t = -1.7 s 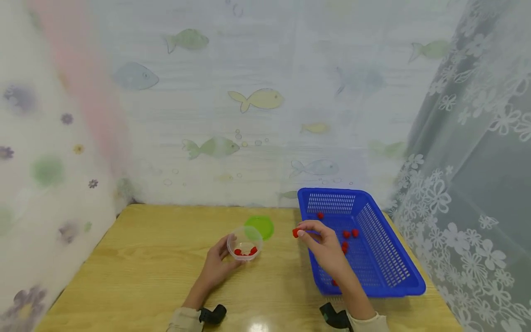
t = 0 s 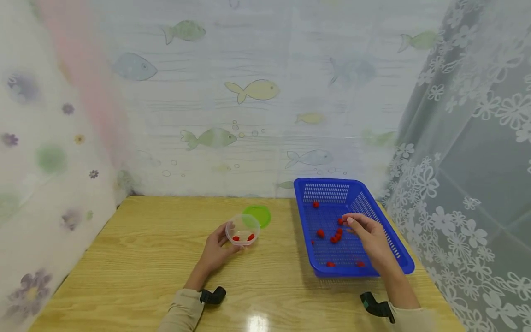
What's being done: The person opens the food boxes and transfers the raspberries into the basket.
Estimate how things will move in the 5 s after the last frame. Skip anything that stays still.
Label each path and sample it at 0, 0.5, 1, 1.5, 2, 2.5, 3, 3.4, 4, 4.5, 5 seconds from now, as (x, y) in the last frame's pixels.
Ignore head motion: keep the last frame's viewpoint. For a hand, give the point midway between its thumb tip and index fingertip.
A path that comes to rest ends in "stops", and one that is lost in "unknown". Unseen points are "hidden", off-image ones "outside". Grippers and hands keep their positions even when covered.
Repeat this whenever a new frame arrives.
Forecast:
red raspberry: (236, 238) (236, 238) (236, 238) hidden hidden hidden (236, 232) (239, 223) (247, 208) (266, 187) (311, 180)
right hand: (343, 218) (264, 228) (241, 225) (234, 234) (234, 235) (236, 236) (234, 236) (235, 227) (243, 209) (264, 189) (307, 182)

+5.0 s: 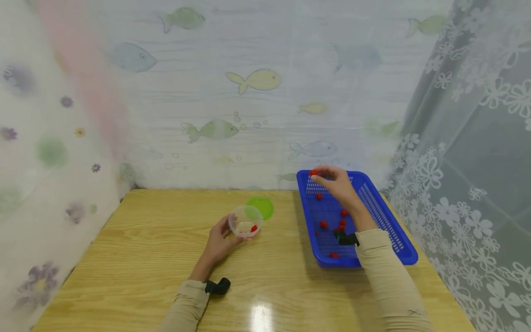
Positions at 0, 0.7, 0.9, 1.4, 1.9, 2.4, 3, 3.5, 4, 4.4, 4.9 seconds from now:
red raspberry: (314, 173) (347, 185) (331, 223) stops
red raspberry: (254, 228) (254, 228) (254, 228) (254, 228) (254, 228) hidden hidden hidden (251, 224) (251, 224) (249, 218)
right hand: (310, 175) (344, 185) (341, 184) (295, 187) (252, 212) (245, 223) (250, 231) (249, 230) (248, 230) (248, 231) (244, 220)

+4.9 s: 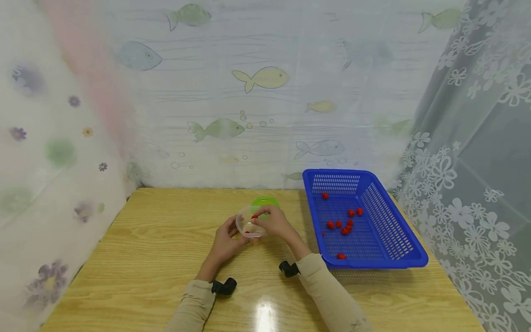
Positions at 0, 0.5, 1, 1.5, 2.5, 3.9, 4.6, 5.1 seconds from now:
red raspberry: (255, 218) (253, 213) (263, 205) (311, 189) (372, 200) (347, 236) stops
right hand: (250, 220) (250, 215) (261, 207) (308, 191) (370, 203) (360, 195) (266, 223) (246, 228)

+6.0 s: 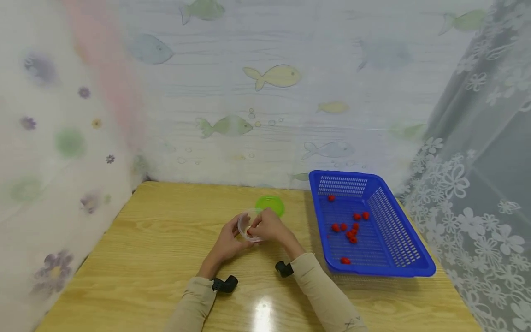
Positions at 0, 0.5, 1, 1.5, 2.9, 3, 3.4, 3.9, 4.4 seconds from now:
red raspberry: (251, 228) (259, 217) (273, 210) (315, 203) hidden hidden (338, 220) stops
right hand: (249, 233) (256, 218) (271, 210) (313, 202) (302, 201) (287, 208) (258, 223) (256, 238) (255, 239)

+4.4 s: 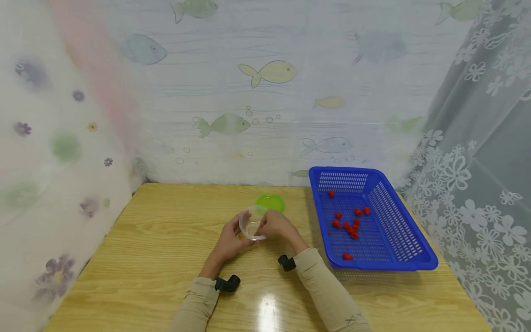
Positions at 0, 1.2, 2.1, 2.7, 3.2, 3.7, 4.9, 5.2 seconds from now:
red raspberry: hidden (259, 213) (295, 206) (355, 190) (370, 184) (346, 221) stops
right hand: (256, 236) (258, 214) (293, 206) (353, 190) (368, 184) (361, 181) (255, 228) (262, 234)

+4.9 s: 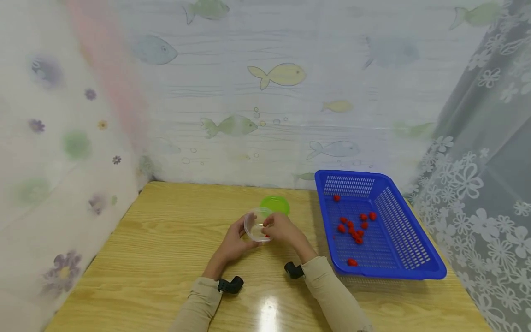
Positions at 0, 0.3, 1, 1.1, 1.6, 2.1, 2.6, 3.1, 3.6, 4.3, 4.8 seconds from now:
red raspberry: hidden hidden hidden hidden (264, 234) (265, 222) (269, 216) (276, 212) (311, 201) (364, 182) (372, 183)
right hand: (260, 229) (267, 235) (264, 239) (265, 239) (264, 237) (262, 222) (267, 215) (274, 211) (310, 201) (361, 184) (370, 184)

